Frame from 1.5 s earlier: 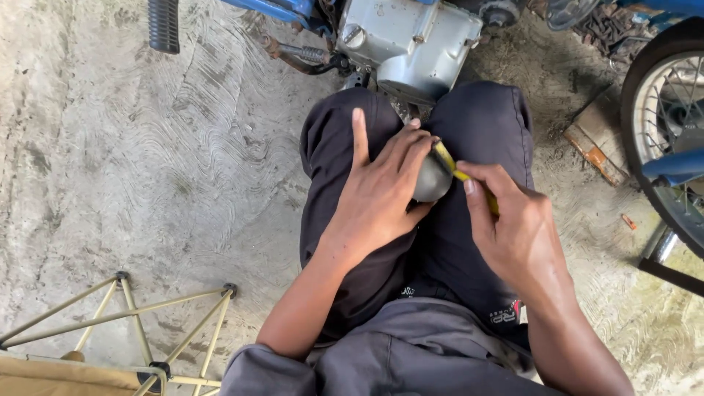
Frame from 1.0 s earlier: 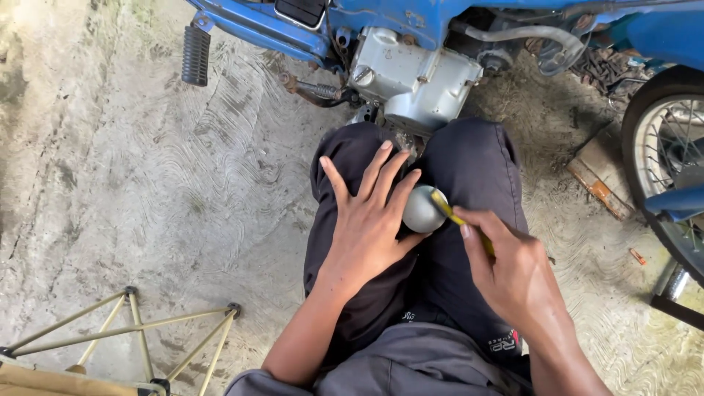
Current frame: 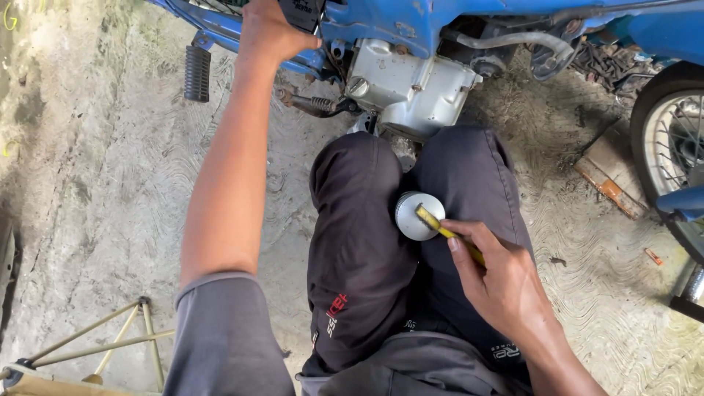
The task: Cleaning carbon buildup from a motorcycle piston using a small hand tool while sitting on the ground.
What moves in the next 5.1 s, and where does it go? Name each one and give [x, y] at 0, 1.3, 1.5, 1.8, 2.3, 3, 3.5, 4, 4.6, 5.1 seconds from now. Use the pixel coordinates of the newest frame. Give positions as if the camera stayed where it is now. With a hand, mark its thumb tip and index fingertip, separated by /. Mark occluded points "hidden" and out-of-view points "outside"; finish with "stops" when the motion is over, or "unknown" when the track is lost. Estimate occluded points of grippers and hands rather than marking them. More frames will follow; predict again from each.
black smartphone: [303, 13] [264, 46] [264, 47] [343, 37] [378, 37] [367, 41] [363, 38] [369, 40] stops
left hand: [315, 40]/[292, 12] [294, 93]/[242, 60] [321, 89]/[256, 55] [378, 61]/[321, 24] [397, 68]/[351, 42] [395, 67]/[341, 53] [396, 67]/[339, 47] [394, 69]/[342, 43] [385, 84]/[338, 40] [366, 85]/[338, 40]

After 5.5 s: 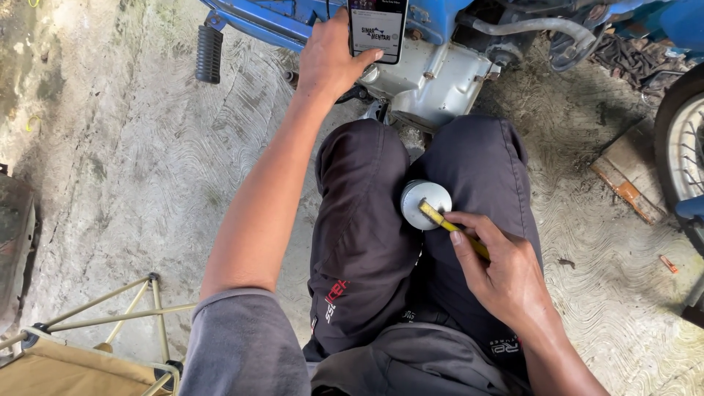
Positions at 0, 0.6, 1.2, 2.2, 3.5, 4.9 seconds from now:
yellow-handled wire brush: [462, 234] [462, 235] [465, 236] [459, 220] [448, 215] [474, 239]
silver metal piston: [426, 205] [426, 205] [426, 205] [429, 211] [418, 218] [429, 213]
left hand: [374, 58]/[352, 26] [378, 43]/[354, 19] [374, 34]/[333, 8] [442, 230]/[420, 186] [435, 232]/[415, 194] [434, 231]/[413, 192]
right hand: [455, 240]/[450, 216] [456, 239]/[451, 216] [458, 241]/[456, 215] [463, 225]/[456, 207] [458, 229]/[453, 208] [463, 249]/[463, 231]

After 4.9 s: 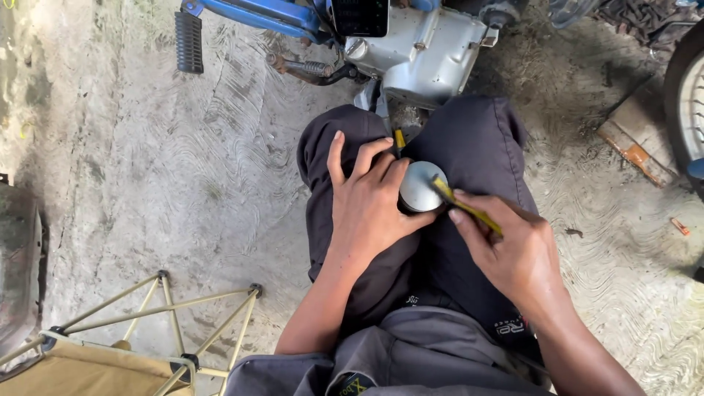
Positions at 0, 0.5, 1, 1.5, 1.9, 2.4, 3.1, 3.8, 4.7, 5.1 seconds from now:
yellow-handled wire brush: [471, 210] [453, 210] [453, 202] [449, 204] [468, 197] [463, 139] [443, 140] [465, 124] [448, 139] [457, 131]
left hand: [429, 206]/[405, 166] [434, 207]/[409, 161] [435, 210]/[411, 163] [436, 209]/[409, 163] [428, 200]/[420, 189] [418, 186]/[401, 190] [433, 213]/[398, 175] [433, 216]/[397, 172] stops
right hand: [460, 221]/[458, 203] [455, 206]/[447, 201] [454, 189]/[451, 185] [446, 202]/[440, 193] [463, 199]/[455, 176] [473, 141]/[475, 106] [424, 156]/[429, 122] [429, 144]/[442, 116] [425, 151]/[439, 127] [423, 155]/[434, 131]

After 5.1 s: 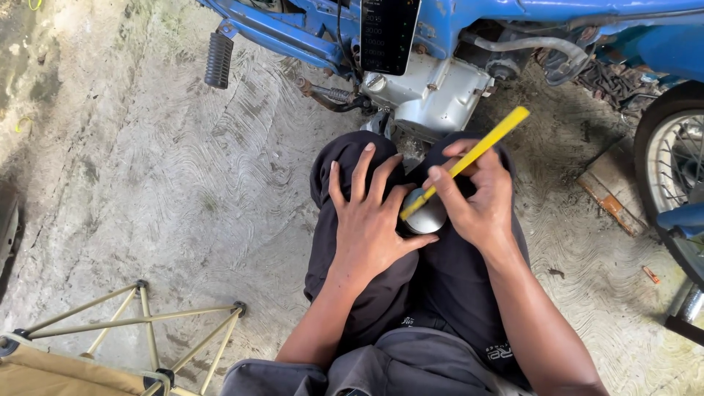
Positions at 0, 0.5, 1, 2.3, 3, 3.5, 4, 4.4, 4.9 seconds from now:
black smartphone: [388, 34] [388, 34] [388, 34] [391, 18] [385, 19] [385, 31] stops
left hand: [434, 239]/[403, 193] [433, 239]/[403, 195] [432, 240]/[405, 193] [413, 35]/outside [410, 43]/outside [383, 81]/[358, 46] [383, 74]/[361, 51] [388, 65]/[366, 59] [386, 44]/[365, 47]
right hand: [432, 180]/[444, 159] [431, 180]/[444, 159] [440, 172]/[458, 150] [443, 173]/[460, 148] stops

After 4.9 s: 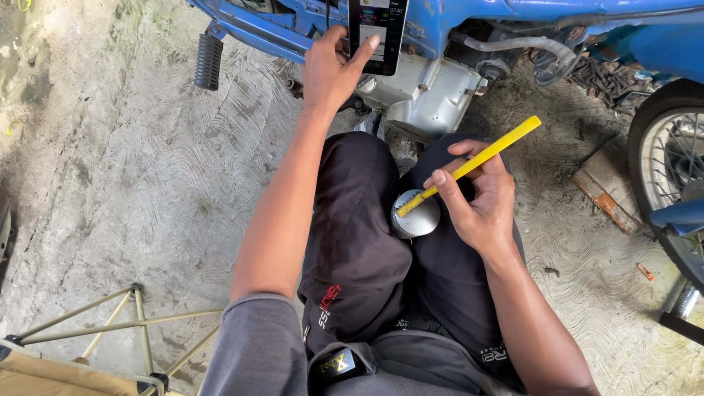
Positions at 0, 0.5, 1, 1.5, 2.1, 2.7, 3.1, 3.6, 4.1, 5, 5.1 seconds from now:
left hand: [377, 45]/[357, 48] [388, 65]/[355, 45] [388, 66]/[350, 46] [378, 52]/[347, 47] [381, 70]/[354, 57] [386, 60]/[354, 63] [386, 47]/[354, 62] [393, 49]/[354, 59] [353, 44]/[344, 47] [431, 243]/[405, 189] [427, 237]/[405, 189]
right hand: [437, 174]/[455, 149] [439, 171]/[459, 145] [440, 173]/[458, 151] [442, 172]/[460, 149] [442, 172]/[461, 148] [443, 171]/[461, 148] [443, 172]/[461, 148] [442, 173]/[460, 149] [444, 178]/[459, 157] [433, 179]/[444, 162] [443, 172]/[455, 155]

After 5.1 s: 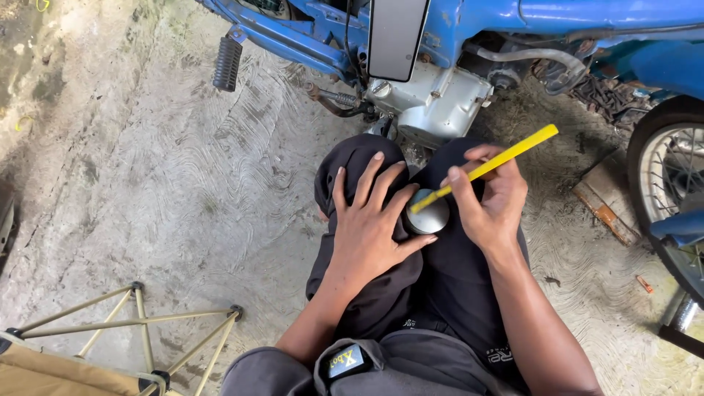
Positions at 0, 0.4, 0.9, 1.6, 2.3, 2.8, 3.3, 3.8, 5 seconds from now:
yellow-handled wire brush: [484, 168] [471, 175] [478, 173] [487, 169] [487, 169] [474, 176] [478, 174] [482, 171] [465, 175]
left hand: [434, 236]/[415, 189] [433, 246]/[414, 179] [374, 14]/outside outside [363, 7]/[360, 27] [364, 12]/[365, 27] [361, 18]/[358, 42] [362, 20]/[358, 44] [363, 14]/[362, 34]

